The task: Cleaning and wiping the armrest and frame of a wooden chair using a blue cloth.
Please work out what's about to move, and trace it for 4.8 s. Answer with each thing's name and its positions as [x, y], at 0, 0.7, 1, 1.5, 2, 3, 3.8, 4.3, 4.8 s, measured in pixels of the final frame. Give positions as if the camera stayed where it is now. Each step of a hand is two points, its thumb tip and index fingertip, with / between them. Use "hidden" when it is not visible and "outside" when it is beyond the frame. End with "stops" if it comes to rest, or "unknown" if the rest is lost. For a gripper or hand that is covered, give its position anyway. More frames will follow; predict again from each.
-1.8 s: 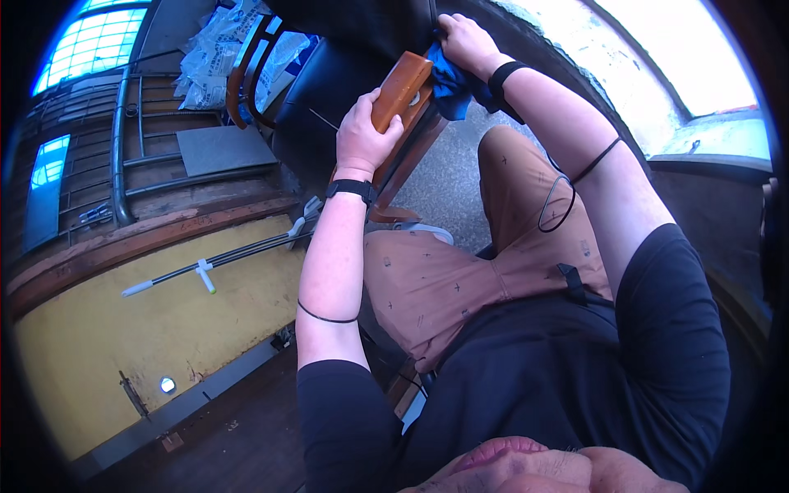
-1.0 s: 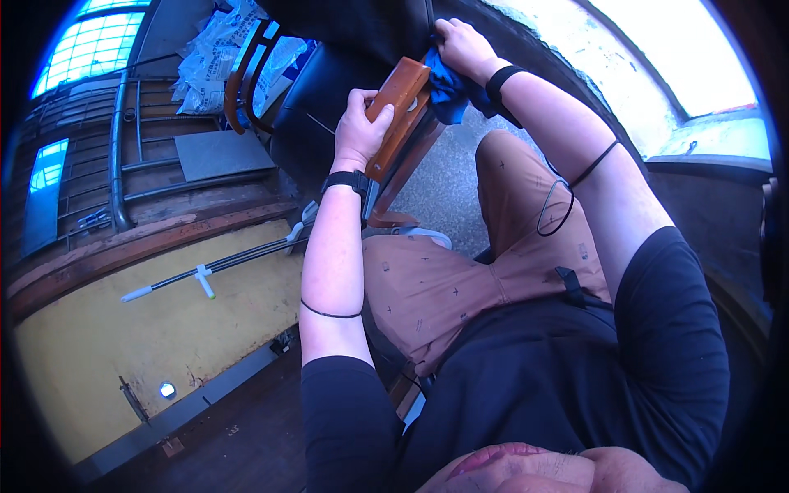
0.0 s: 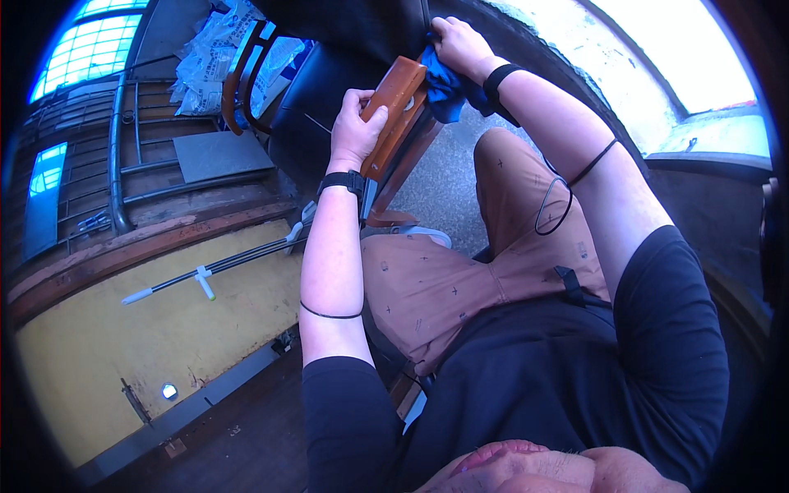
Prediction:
blue cloth: [445, 88] [445, 88] [450, 87] [451, 122] [443, 134] [426, 125] [432, 102] [425, 108] [420, 116]
left hand: [388, 107]/[371, 94] [387, 108]/[372, 95] [395, 113]/[371, 95] [389, 141]/[361, 121] [391, 140]/[361, 120] [389, 139]/[362, 122] [392, 137]/[365, 118] [393, 140]/[363, 117] [382, 109]/[377, 99]
right hand: [432, 36]/[432, 29] [432, 35]/[432, 29] [435, 37]/[437, 31] [408, 89]/[408, 82] [401, 91]/[402, 85] [390, 91]/[391, 88] [381, 80]/[384, 78] [390, 71]/[388, 64] [399, 80]/[398, 74]

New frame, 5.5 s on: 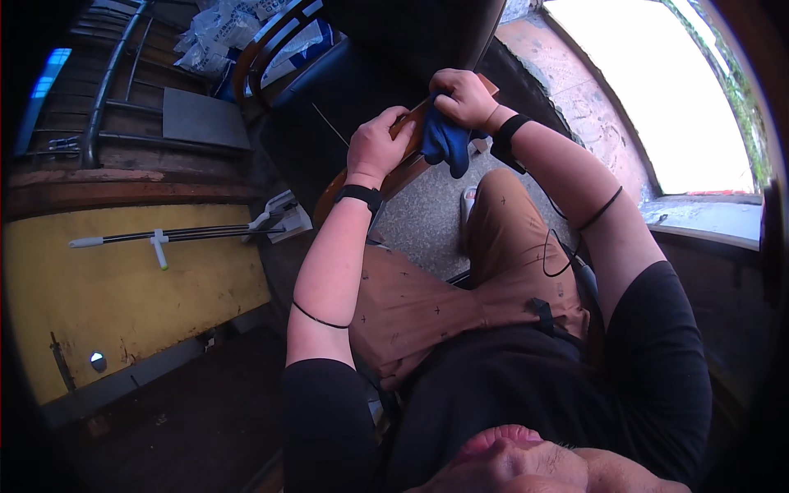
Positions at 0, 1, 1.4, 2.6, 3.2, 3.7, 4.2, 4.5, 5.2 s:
blue cloth: [445, 136] [448, 141] [448, 148] [444, 157] [445, 150] [441, 165] [438, 165] [442, 164] [452, 144]
left hand: [412, 120]/[406, 112] [378, 141]/[370, 155] stops
right hand: [437, 98]/[434, 91] [430, 102]/[428, 93] [415, 114]/[413, 106] [412, 118]/[414, 109] [416, 111]/[418, 105] [418, 127]/[417, 120] [411, 126]/[414, 119] [415, 125]/[417, 117] [428, 102]/[430, 97]

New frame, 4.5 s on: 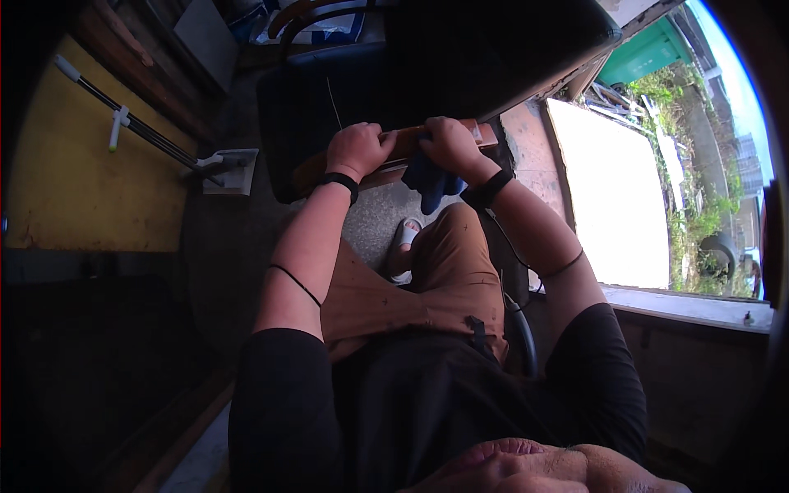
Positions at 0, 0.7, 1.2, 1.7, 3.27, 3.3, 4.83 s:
blue cloth: [430, 179] [445, 167] [442, 166] [442, 165] [441, 165] [441, 165] [431, 180]
right hand: [426, 137]/[429, 132] [445, 126]/[446, 123] [441, 125]/[443, 122] [440, 123]/[442, 122] [441, 122]/[441, 121] [440, 122]/[440, 121] [439, 130]/[438, 127]

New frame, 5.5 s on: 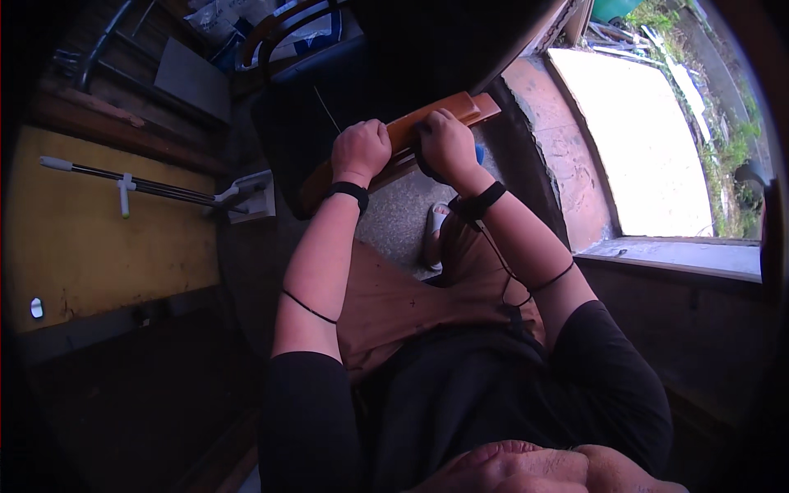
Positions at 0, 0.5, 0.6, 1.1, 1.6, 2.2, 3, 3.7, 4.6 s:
blue cloth: [434, 165] [454, 155] [412, 193] [476, 142] [440, 127] [440, 133] [429, 116] [429, 123] [413, 214]
right hand: [422, 127]/[427, 128] [402, 138]/[402, 135] [393, 150]/[394, 145] [467, 90]/[468, 88] [394, 125]/[394, 120] [427, 113]/[422, 98] [405, 140]/[397, 131] [412, 141]/[402, 132] [417, 180]/[405, 180]

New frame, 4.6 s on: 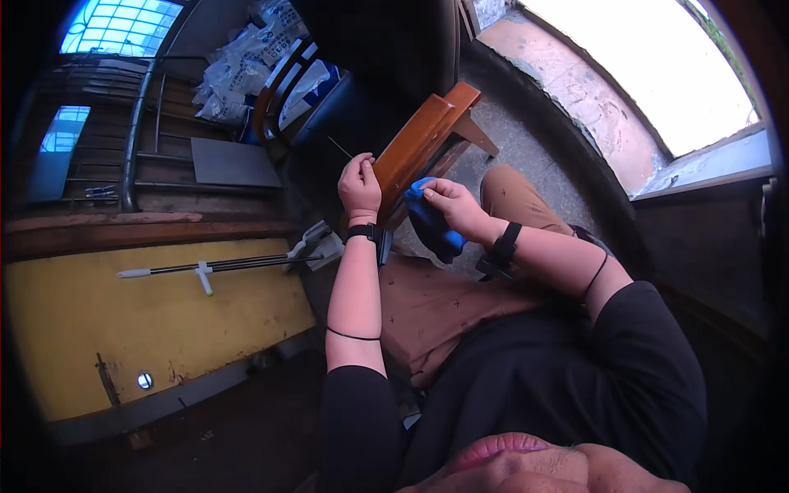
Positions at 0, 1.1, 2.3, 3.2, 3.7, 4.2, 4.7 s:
blue cloth: [433, 222] [371, 163] [371, 176] [384, 151] [379, 153] [379, 165] [379, 166]
left hand: [366, 160]/[371, 155] [380, 143]/[380, 134] [379, 156]/[378, 159] [391, 146]/[389, 147] [399, 145]/[394, 142] [405, 165]/[399, 165] [409, 154]/[402, 147]
right hand: [424, 190]/[415, 194] [395, 121]/[404, 124] stops

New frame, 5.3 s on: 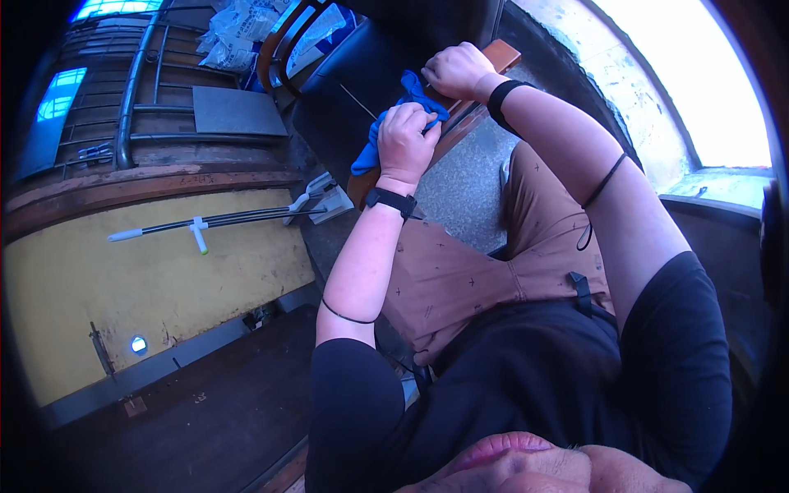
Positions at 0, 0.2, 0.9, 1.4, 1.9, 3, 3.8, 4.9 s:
left hand: [440, 117]/[433, 116] [451, 105]/[443, 105] [442, 107]/[436, 104] [444, 103]/[438, 95] [408, 137]/[400, 133] [439, 108]/[435, 99] [420, 124]/[418, 112] [401, 109]/[398, 99]

